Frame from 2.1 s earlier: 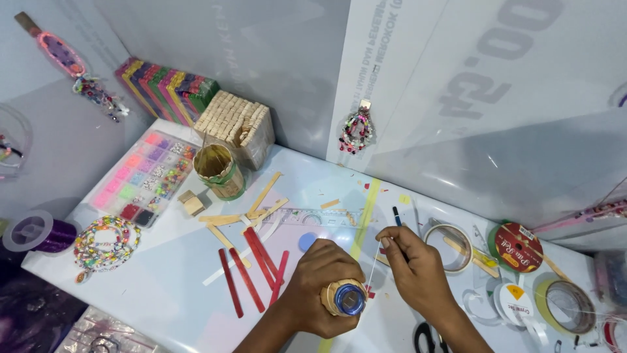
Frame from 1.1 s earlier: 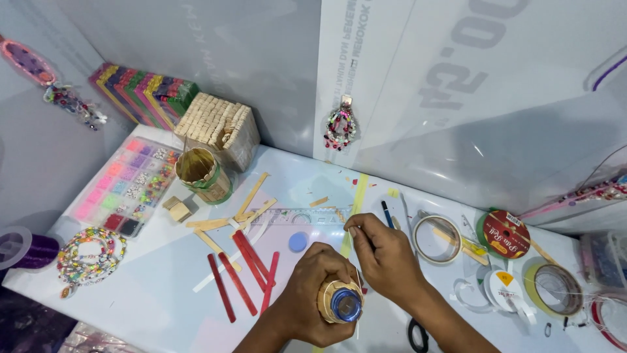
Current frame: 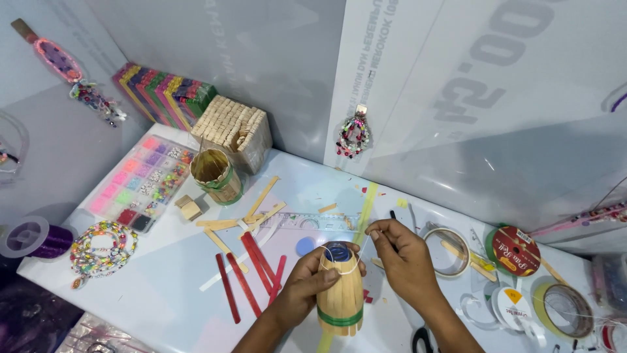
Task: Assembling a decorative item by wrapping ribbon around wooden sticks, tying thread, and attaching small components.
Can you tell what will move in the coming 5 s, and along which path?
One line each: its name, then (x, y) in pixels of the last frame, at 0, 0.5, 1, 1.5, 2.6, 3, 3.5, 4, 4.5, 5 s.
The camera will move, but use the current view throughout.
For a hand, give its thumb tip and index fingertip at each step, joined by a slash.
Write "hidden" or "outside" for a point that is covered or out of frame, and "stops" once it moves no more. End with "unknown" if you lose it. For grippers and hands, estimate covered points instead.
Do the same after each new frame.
bottle covered in wooden sticks with green ribbon: (340, 290) (328, 295) (327, 285) (331, 300) (332, 301) (332, 305) (326, 303) (341, 269) (354, 265) (360, 270)
thin white thread: (349, 267) (347, 266) (355, 284) (357, 296) (345, 289) (335, 265) (323, 268) (333, 271) (349, 269) (361, 266)
left hand: (338, 273)/(358, 252) (330, 267)/(345, 259) (348, 297)/(352, 272) (356, 317)/(352, 291) (350, 323)/(351, 273) (352, 324)/(348, 289) (351, 315)/(339, 285) (351, 265)/(344, 252) (368, 261)/(352, 249) (348, 252)/(346, 254)
right hand: (374, 233)/(366, 237) (377, 258)/(368, 257) (383, 275)/(375, 274) (383, 275)/(375, 275) (342, 246)/(336, 248) (333, 241)/(328, 248) (337, 239)/(335, 225) (328, 306)/(343, 236) (342, 278)/(356, 244) (336, 291)/(351, 256)

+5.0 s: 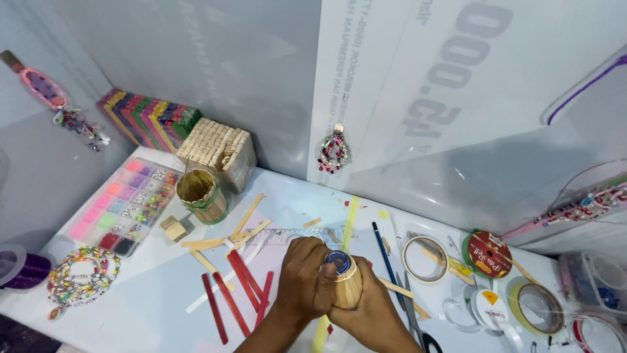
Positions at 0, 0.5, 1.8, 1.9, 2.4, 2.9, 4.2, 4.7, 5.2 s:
bottle covered in wooden sticks with green ribbon: (344, 280) (342, 279) (342, 279) (340, 281) (329, 288) (329, 302) outside outside (332, 314)
thin white thread: (344, 276) (342, 273) (342, 275) (340, 278) (328, 269) (327, 270) hidden hidden hidden
left hand: (331, 262)/(330, 265) (328, 260)/(319, 269) (359, 291)/(320, 280) (356, 290)/(319, 282) (337, 279)/(313, 278) (341, 288)/(312, 287) outside outside (320, 280)/(321, 293)
right hand: (322, 302)/(335, 267) (320, 302)/(333, 268) (321, 306)/(331, 267) (319, 307)/(331, 266) (316, 327)/(326, 261) (325, 266)/(322, 261) unknown

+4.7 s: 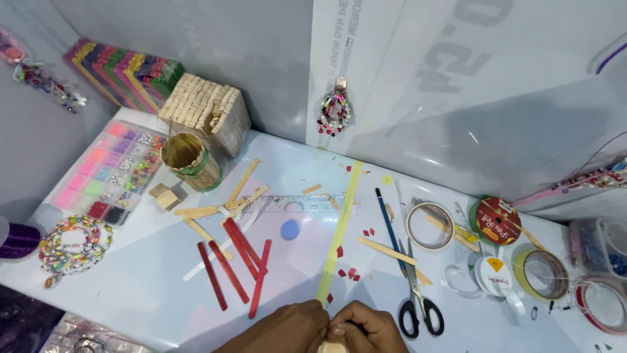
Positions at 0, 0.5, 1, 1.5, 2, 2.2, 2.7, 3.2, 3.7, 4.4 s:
bottle covered in wooden sticks with green ribbon: (332, 348) (334, 287) (336, 275) (334, 278) stops
left hand: (321, 335)/(310, 349) (322, 252)/(323, 265) (330, 236)/(332, 244) (334, 234)/(334, 245) (326, 232)/(330, 224) (330, 236)/(331, 238) (331, 240)/(337, 228) (333, 240)/(335, 239) (326, 240)/(331, 239) (327, 243)/(331, 242)
right hand: (335, 324)/(334, 331) (344, 246)/(340, 251) (342, 234)/(336, 228) (338, 237)/(336, 236) (342, 235)/(339, 236) (343, 235)/(339, 236) (342, 237)/(340, 240) (344, 238)/(341, 243) (342, 242)/(337, 243) (338, 243)/(338, 241)

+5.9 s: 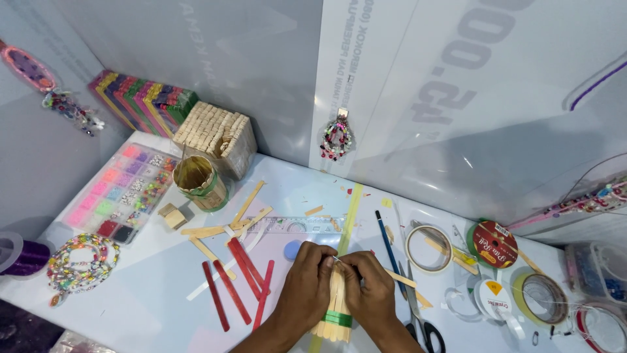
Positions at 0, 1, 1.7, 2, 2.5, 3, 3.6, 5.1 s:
thin white thread: (336, 259) (337, 261) (342, 261) (343, 261) (342, 262) (342, 264) (342, 265) (348, 292)
left hand: (329, 258)/(335, 253) (328, 260)/(332, 263) (330, 260)/(333, 262) (331, 259)/(334, 261) (329, 260)/(332, 261) (328, 264)/(330, 265) (323, 263)/(326, 265) (321, 289)/(329, 285)
right hand: (344, 261)/(340, 263) (347, 261)/(344, 262) (355, 258)/(350, 259) (356, 258)/(352, 259) (358, 260)/(353, 264) (361, 266)/(354, 267) (363, 271)/(358, 270) (364, 303)/(364, 300)

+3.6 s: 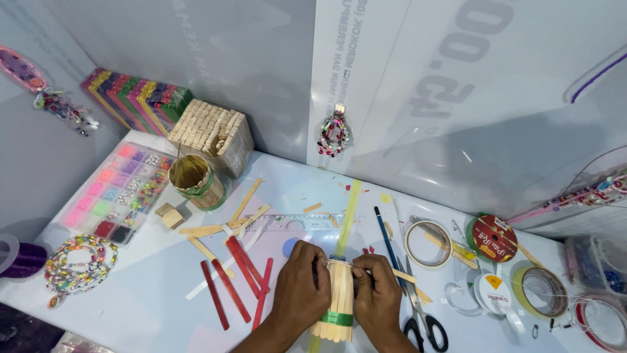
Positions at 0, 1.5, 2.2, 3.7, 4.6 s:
bottle covered in wooden sticks with green ribbon: (337, 300) (344, 296) (347, 293) (346, 291) (348, 306)
thin white thread: (340, 263) (345, 291) (347, 284) (349, 278) (349, 279)
left hand: (320, 262)/(323, 264) (318, 288)/(326, 284) (325, 283)/(331, 278) (329, 283)/(333, 274) (324, 276)/(331, 276)
right hand: (361, 268)/(355, 268) (361, 302)/(361, 298) (364, 299)/(366, 292) (357, 300)/(362, 303) (367, 288)/(368, 290)

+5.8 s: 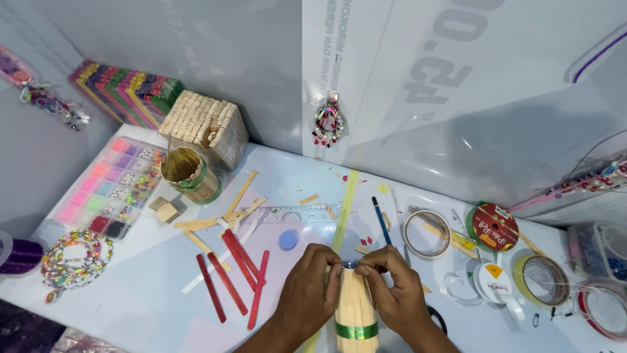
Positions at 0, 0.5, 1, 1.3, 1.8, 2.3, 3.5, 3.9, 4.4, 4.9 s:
bottle covered in wooden sticks with green ribbon: (355, 310) (358, 315) (356, 316) (356, 317) (353, 317) (353, 319) (339, 308) (335, 297) (339, 278) (337, 280)
thin white thread: (350, 270) (354, 272) (353, 276) (353, 277) (353, 278) (354, 280) hidden hidden (344, 239) (347, 241)
left hand: (338, 267)/(338, 263) (351, 270)/(347, 268) (347, 269)/(344, 267) (350, 271)/(345, 268) (348, 271)/(345, 267) (350, 272)/(346, 271) (349, 255)/(349, 255) (351, 249)/(348, 247) (340, 228)/(344, 225) (344, 237)/(341, 238)
right hand: (365, 267)/(361, 270) (360, 271)/(355, 266) (363, 274)/(358, 268) (358, 274)/(355, 270) (362, 273)/(355, 269) (359, 275)/(357, 278) (353, 265)/(349, 265) (351, 257)/(346, 254) (352, 239)/(349, 244) (351, 239)/(347, 241)

